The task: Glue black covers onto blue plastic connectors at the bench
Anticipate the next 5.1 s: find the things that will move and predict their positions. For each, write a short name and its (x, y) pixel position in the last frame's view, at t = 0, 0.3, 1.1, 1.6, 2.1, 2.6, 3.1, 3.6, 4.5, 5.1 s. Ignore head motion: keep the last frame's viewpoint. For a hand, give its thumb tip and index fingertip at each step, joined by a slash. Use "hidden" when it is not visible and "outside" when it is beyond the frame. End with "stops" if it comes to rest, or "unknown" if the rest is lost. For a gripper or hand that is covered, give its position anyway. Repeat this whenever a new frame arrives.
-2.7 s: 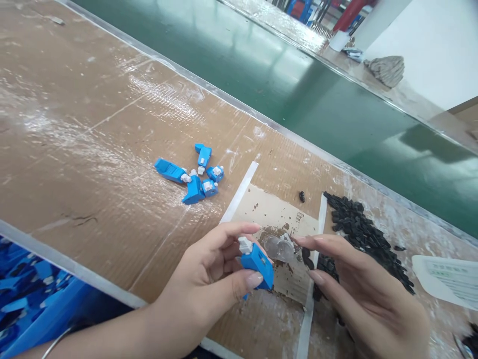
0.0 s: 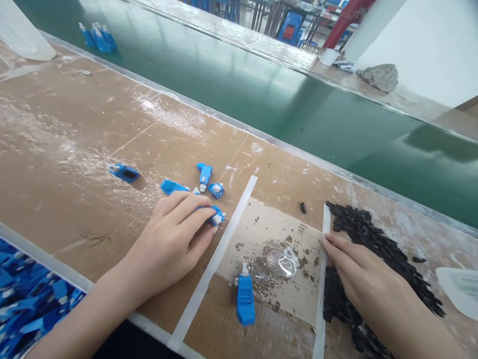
blue plastic connector: (216, 216) (226, 242) (237, 258) (253, 277) (286, 299) (293, 319) (285, 313) (129, 151) (70, 131) (70, 131)
black plastic cover: hidden hidden (300, 266) (295, 267) (325, 305) (314, 314) (298, 312) hidden hidden hidden
blue plastic connector: (174, 187) (174, 187) (174, 187) (174, 187) (174, 187) (174, 187) (174, 187) (174, 187) (215, 226) (254, 262)
black plastic cover: hidden hidden hidden hidden hidden hidden hidden hidden (360, 252) (298, 267)
left hand: (209, 220)/(216, 218) (221, 245)/(224, 249) (229, 256)/(244, 248) (257, 287)/(271, 281) (310, 310)/(311, 325) (339, 331)/(337, 336) (300, 315)/(302, 313) (129, 162)/(137, 153) unknown
right hand: (349, 265)/(320, 243) (345, 259)/(322, 245) (312, 277)/(293, 259) (310, 272)/(285, 258) (334, 312)/(334, 282) (323, 325)/(323, 316) outside/(306, 315) (355, 256)/(343, 249) (371, 256)/(359, 244) (314, 273)/(290, 254)

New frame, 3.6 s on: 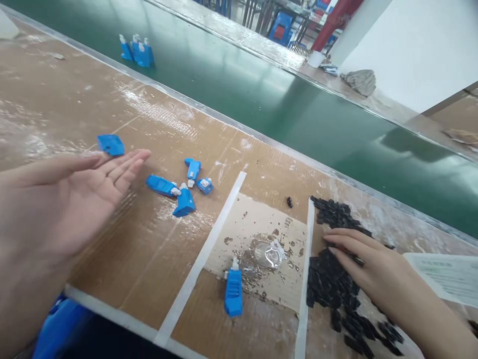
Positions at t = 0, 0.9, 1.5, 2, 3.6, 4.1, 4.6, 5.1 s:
blue plastic connector: (111, 146) (38, 120) stops
blue plastic connector: (162, 185) (205, 222) (242, 255) (251, 264) (254, 292) (122, 203) (42, 149) (42, 149)
black plastic cover: hidden (338, 241) (284, 259) (291, 271) hidden hidden hidden hidden
bunch of blue connectors: (137, 52) (137, 52) (137, 52) (137, 52) (137, 52) (137, 52) (137, 52) (246, 82)
right hand: (336, 246)/(326, 241) (348, 244)/(338, 233) (299, 263)/(276, 246) (306, 278)/(289, 257) (266, 324)/(266, 297) unknown

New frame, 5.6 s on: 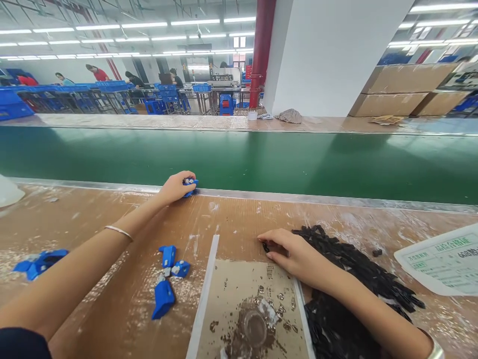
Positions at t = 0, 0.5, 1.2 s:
bunch of blue connectors: (190, 185) (180, 200) (162, 261)
black plastic cover: (266, 246) (266, 246) (274, 282)
left hand: (199, 182)/(195, 180) (185, 199)/(186, 195) (189, 259)/(192, 254)
right hand: (272, 252)/(257, 240) (270, 252)/(258, 241) (285, 291)/(275, 257)

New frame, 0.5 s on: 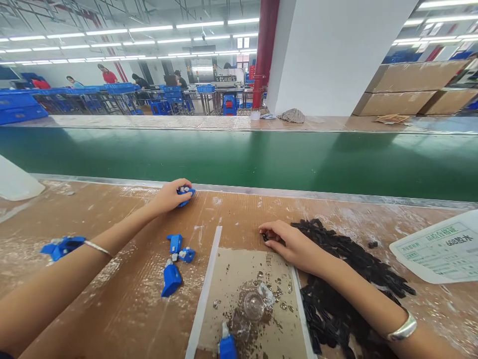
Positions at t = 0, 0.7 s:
bunch of blue connectors: (185, 194) (172, 241)
black plastic cover: (265, 236) (270, 258)
left hand: (191, 193)/(191, 189) (196, 239)/(197, 237)
right hand: (269, 241)/(258, 232) (279, 267)/(271, 237)

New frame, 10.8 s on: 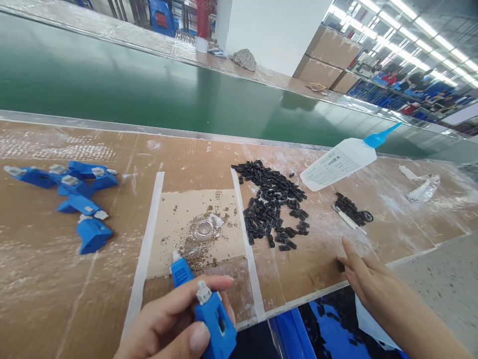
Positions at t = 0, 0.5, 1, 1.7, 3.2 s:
blue plastic connector: hidden hidden (218, 335) (210, 336) (204, 313)
black plastic cover: (341, 265) (337, 261) (312, 277) (235, 325) (210, 324)

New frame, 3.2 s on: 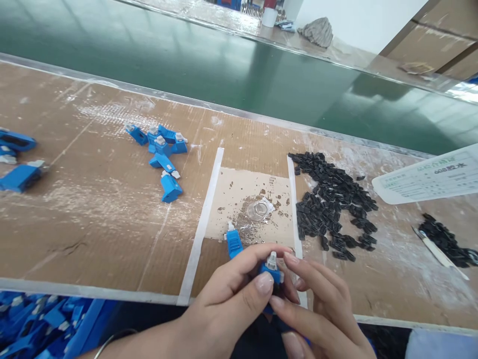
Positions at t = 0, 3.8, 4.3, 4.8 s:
blue plastic connector: (137, 134) (137, 134) (134, 132) (166, 162)
black plastic cover: hidden hidden (307, 174) (275, 205)
left hand: (275, 275)/(295, 253) (93, 164)/(110, 160) (141, 137)/(144, 133) unknown

